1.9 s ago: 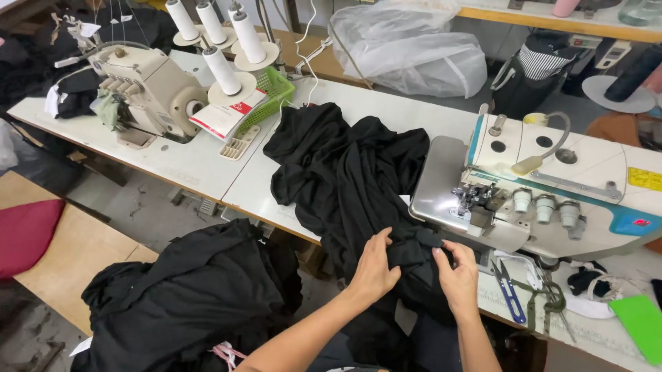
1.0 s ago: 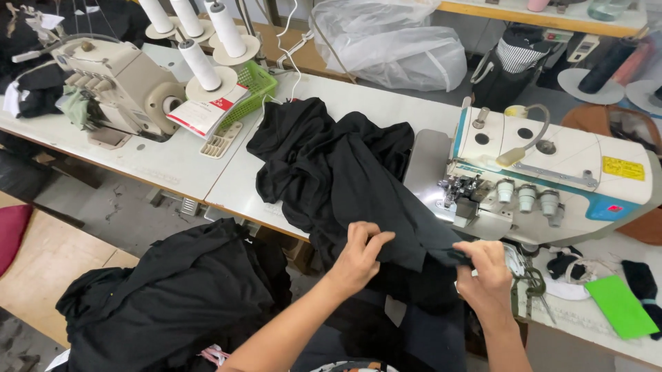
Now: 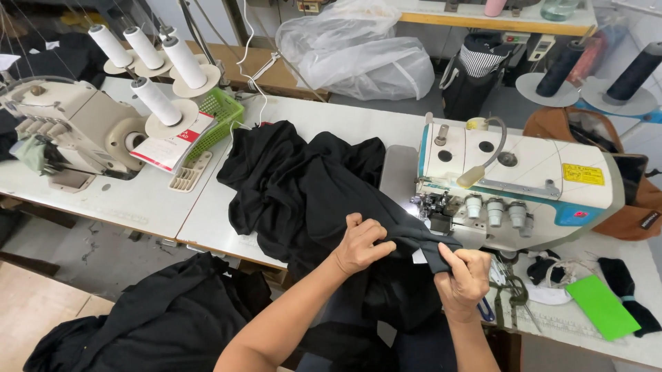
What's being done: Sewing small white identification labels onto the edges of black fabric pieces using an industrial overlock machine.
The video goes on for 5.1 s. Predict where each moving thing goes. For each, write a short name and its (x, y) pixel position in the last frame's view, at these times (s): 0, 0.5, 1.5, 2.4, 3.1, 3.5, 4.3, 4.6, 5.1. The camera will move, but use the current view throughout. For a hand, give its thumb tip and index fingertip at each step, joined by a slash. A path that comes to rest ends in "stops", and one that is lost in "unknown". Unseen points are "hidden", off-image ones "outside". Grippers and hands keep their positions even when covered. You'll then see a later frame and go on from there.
black garment with white label: (346, 212) (337, 211) (335, 217) (337, 212) (335, 214) (333, 215) (335, 212) (336, 210) (337, 215)
left hand: (376, 227)/(387, 246) (373, 219)/(383, 238) (370, 225)/(381, 242) (361, 245)/(378, 243) (373, 232)/(376, 226) (379, 225)/(383, 227) (400, 234)/(401, 231) (390, 222)/(394, 224) (324, 260)/(330, 254)
right hand: (451, 250)/(441, 246) (439, 244)/(436, 238) (441, 254)/(422, 246) (442, 257)/(430, 246) (402, 256)/(412, 246) (433, 246)/(426, 241) (419, 246)/(421, 241) (429, 243)/(428, 241) (430, 263)/(432, 261)

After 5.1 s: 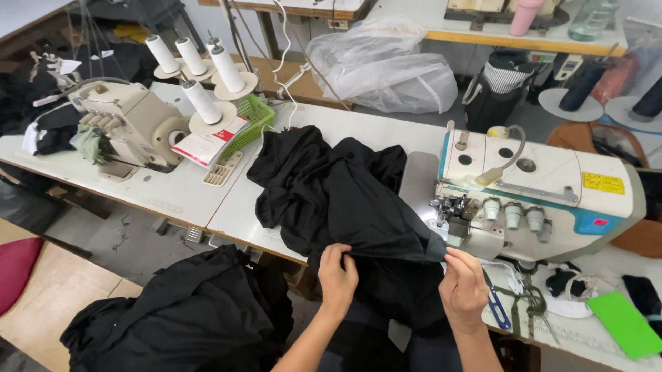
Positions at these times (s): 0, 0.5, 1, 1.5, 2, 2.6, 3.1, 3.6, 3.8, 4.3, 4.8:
black garment with white label: (360, 212) (367, 227) (368, 230) (363, 238) (361, 236) (367, 226) (367, 222) (370, 219) (369, 216) stops
left hand: (345, 255)/(350, 250) (404, 161)/(408, 162) (406, 183)/(414, 184) (368, 198)/(382, 203) (398, 207)/(396, 209) (428, 200)/(426, 205) (436, 189)/(434, 190) (429, 182)/(430, 184) (432, 180)/(430, 181) (433, 184)/(432, 183) (434, 185)/(429, 186)
right hand: (448, 259)/(449, 258) (444, 259)/(446, 251) (426, 247)/(435, 242) (439, 252)/(434, 246) (436, 249)/(427, 249) (436, 257)/(430, 257) (445, 242)/(449, 248) (446, 234)/(450, 239) stops

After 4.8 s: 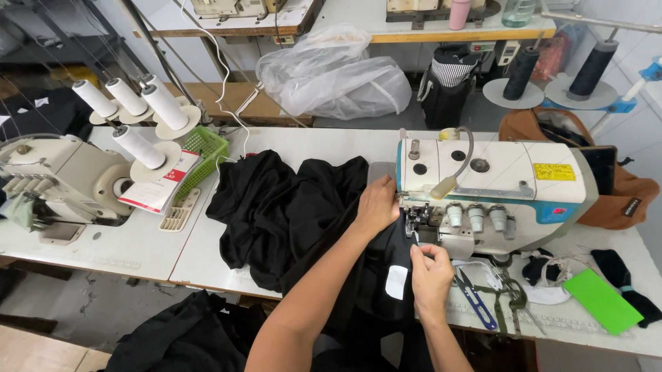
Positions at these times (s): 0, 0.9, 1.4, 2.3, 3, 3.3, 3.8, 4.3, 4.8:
black garment with white label: (333, 238) (333, 239) (333, 237) (344, 242) (335, 252) (335, 249) (334, 252) (332, 248) (331, 242)
left hand: (395, 196)/(390, 198) (399, 197)/(396, 199) (393, 196)/(394, 196) (319, 276)/(319, 261) (403, 321)/(402, 301) (381, 274)/(386, 269) (385, 256)/(386, 255) (393, 251)/(393, 246) (389, 235)/(386, 239)
right hand: (415, 247)/(418, 256) (414, 250)/(418, 258) (412, 251)/(418, 259) (410, 287)/(411, 277) (407, 302)/(406, 291) (417, 288)/(413, 273) (412, 276)/(407, 266) (406, 263)/(403, 257) (407, 258)/(403, 254)

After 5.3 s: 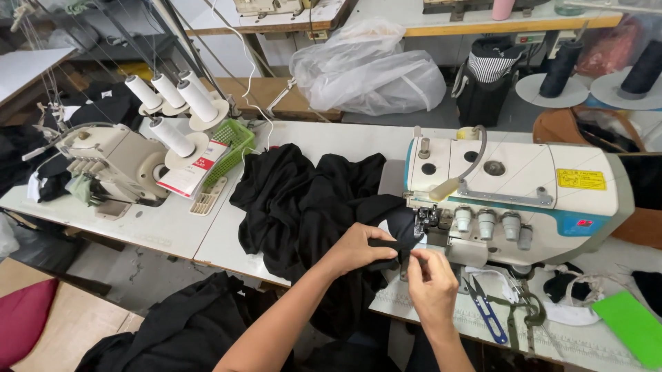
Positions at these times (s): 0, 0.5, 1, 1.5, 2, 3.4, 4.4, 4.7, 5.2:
black garment with white label: (331, 229) (328, 228) (328, 228) (328, 228) (327, 229) (326, 225) (309, 231) (311, 230) (316, 234)
blue thread snips: (485, 312) (485, 312) (485, 312) (485, 312) (485, 312) (483, 300) (416, 234) (426, 248) (490, 305)
left hand: (396, 253)/(397, 252) (395, 259)/(399, 249) (396, 262)/(398, 249) (393, 250)/(397, 251) (398, 261)/(400, 250) (393, 209)/(395, 209) (353, 237)/(363, 238) (372, 268)/(354, 246) (346, 288)/(335, 267)
right hand: (416, 258)/(412, 255) (407, 259)/(404, 257) (409, 260)/(402, 258) (406, 255)/(402, 250) (408, 258)/(404, 254) (480, 306)/(487, 300) (408, 246)/(415, 232) (422, 261)/(423, 247) (419, 273)/(415, 261)

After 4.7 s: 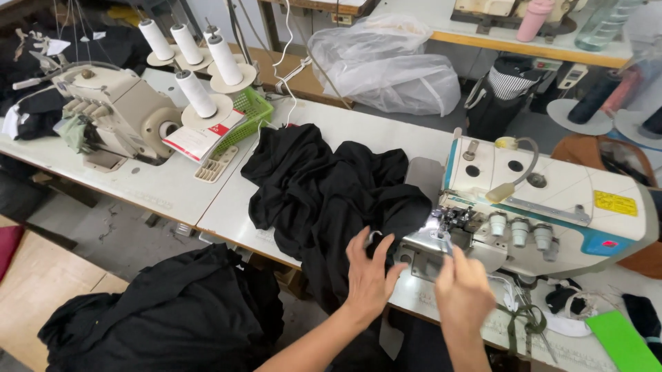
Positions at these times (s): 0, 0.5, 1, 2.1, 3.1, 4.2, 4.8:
black garment with white label: (346, 215) (345, 219) (337, 231) (365, 224) (370, 225) (371, 220) (370, 225)
blue thread snips: (446, 248) (494, 310) stops
left hand: (404, 261)/(390, 237) (371, 277)/(359, 255) (364, 303)/(349, 309) (426, 208)/(429, 214) (436, 199)/(436, 199) (437, 197)/(435, 198) (336, 258)/(338, 247)
right hand: (451, 260)/(453, 247) (447, 271)/(446, 259) (423, 225)/(403, 218) (431, 260)/(432, 252) (445, 258)/(442, 259) (446, 256)/(449, 258) (412, 291)/(435, 312)

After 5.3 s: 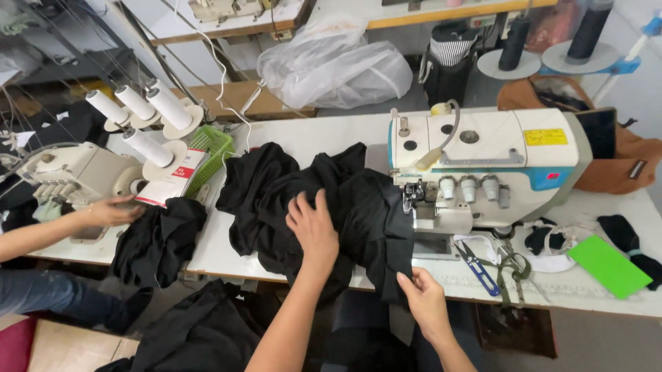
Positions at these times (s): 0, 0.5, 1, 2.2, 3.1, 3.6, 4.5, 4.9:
left hand: (319, 227)/(321, 192) (390, 257)/(395, 248) (396, 248)/(399, 244) (392, 244)/(398, 247) (399, 254)/(398, 242) (396, 249)/(399, 241) (392, 239)/(398, 244) (402, 242)/(394, 240)
right hand: (401, 276)/(397, 271) (389, 288)/(381, 281) (409, 243)/(404, 244) (406, 248)/(406, 242) (410, 251)/(405, 243) (413, 251)/(405, 244) (408, 246)/(404, 232) (407, 248)/(407, 237)

